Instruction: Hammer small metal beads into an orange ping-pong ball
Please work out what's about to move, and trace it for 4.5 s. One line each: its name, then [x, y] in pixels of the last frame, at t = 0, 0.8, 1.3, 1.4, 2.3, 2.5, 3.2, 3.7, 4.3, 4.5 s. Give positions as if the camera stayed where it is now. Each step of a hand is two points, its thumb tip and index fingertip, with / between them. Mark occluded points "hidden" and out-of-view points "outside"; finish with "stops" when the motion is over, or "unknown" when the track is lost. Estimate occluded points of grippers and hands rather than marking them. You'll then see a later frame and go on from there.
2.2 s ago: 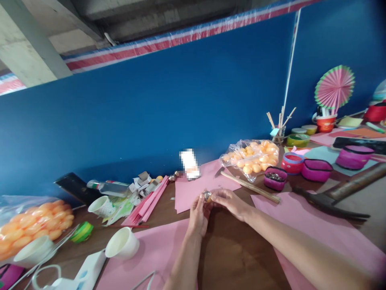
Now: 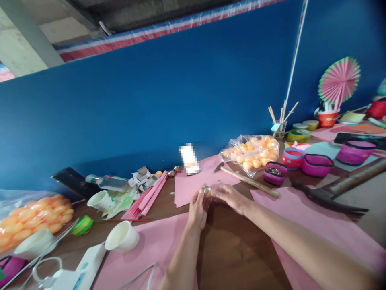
metal-studded orange ping-pong ball: [207, 190] [207, 191] [207, 190] [207, 191] [207, 191] [207, 191] [208, 191] [207, 190] [199, 189] [195, 188]
left hand: [203, 190]/[205, 184] [203, 190]/[205, 184] [204, 190]/[206, 184] [204, 190]/[206, 184] [203, 190]/[206, 184] [204, 190]/[206, 185] [204, 190]/[206, 185] [207, 191]/[209, 184] [195, 189]/[195, 182] [192, 190]/[190, 183]
right hand: [215, 193]/[209, 193] [214, 193]/[209, 193] [214, 192]/[209, 192] [214, 192]/[208, 192] [213, 192]/[212, 195] [213, 192]/[210, 194] [212, 192]/[211, 191] [214, 188]/[212, 187] [235, 177]/[233, 173] [239, 175]/[235, 173]

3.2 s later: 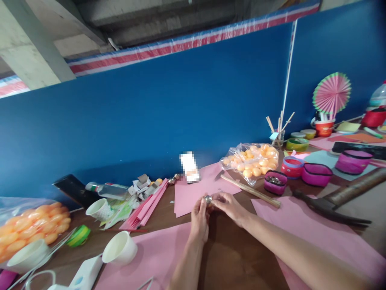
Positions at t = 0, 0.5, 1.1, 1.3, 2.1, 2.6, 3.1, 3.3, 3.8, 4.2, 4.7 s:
metal-studded orange ping-pong ball: [208, 200] [208, 199] [200, 198] [195, 197] stops
small hammer with light wooden handle: [247, 188] [247, 188] [246, 188] [247, 190] [225, 199] stops
left hand: [205, 199]/[207, 194] [208, 200]/[210, 193] [196, 198]/[196, 191] [192, 198]/[190, 191] [186, 198]/[188, 195] stops
right hand: [212, 201]/[212, 200] [214, 197]/[213, 196] [236, 186]/[234, 182] [240, 184]/[236, 182] [217, 199]/[214, 195] stops

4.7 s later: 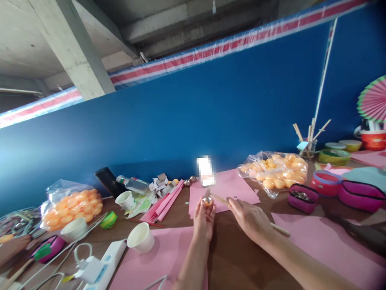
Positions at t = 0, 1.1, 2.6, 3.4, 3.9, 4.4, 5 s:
metal-studded orange ping-pong ball: [207, 201] [208, 201] [212, 200] [219, 203] [222, 204] stops
small hammer with light wooden handle: [242, 209] [269, 199] stops
left hand: [204, 201]/[203, 196] [203, 200]/[208, 200] [207, 200]/[211, 200] [218, 203]/[216, 198] [220, 205]/[220, 199] [221, 205]/[219, 198] [224, 206]/[221, 198]
right hand: [233, 206]/[230, 199] [259, 193]/[253, 189] [246, 196]/[243, 195] [231, 203]/[230, 204] [232, 201]/[231, 204] [231, 205]/[230, 205] [230, 205]/[228, 207]

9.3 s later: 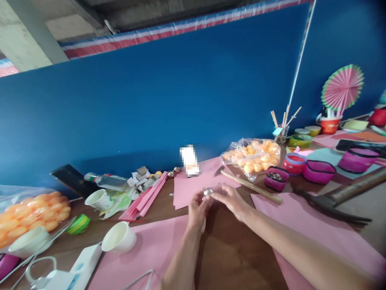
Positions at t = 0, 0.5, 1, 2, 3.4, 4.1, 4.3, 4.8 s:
metal-studded orange ping-pong ball: [208, 193] [208, 192] [205, 191] [192, 191] stops
small hammer with light wooden handle: [247, 184] [247, 184] [247, 184] [228, 192] stops
left hand: [209, 196]/[206, 189] [209, 195]/[206, 187] [204, 193]/[203, 186] [190, 191]/[189, 188] [190, 190]/[189, 187] [191, 191]/[188, 186] stops

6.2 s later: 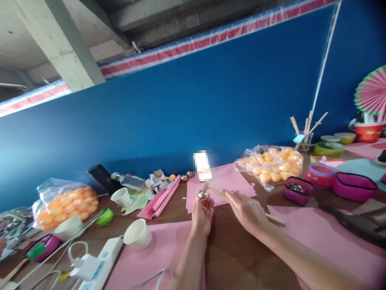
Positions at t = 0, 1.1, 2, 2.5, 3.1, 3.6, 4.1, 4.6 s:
metal-studded orange ping-pong ball: [203, 196] [206, 197] [213, 196] [217, 198] [219, 198] stops
small hammer with light wooden handle: [239, 202] [265, 193] stops
left hand: [198, 196]/[203, 194] [202, 196]/[207, 195] [209, 197]/[208, 190] [214, 199]/[213, 191] [218, 200]/[215, 192] [221, 201]/[218, 194] stops
right hand: [231, 199]/[225, 191] [255, 186]/[246, 178] [244, 189]/[237, 182] [234, 192]/[233, 196] [228, 198]/[227, 199] stops

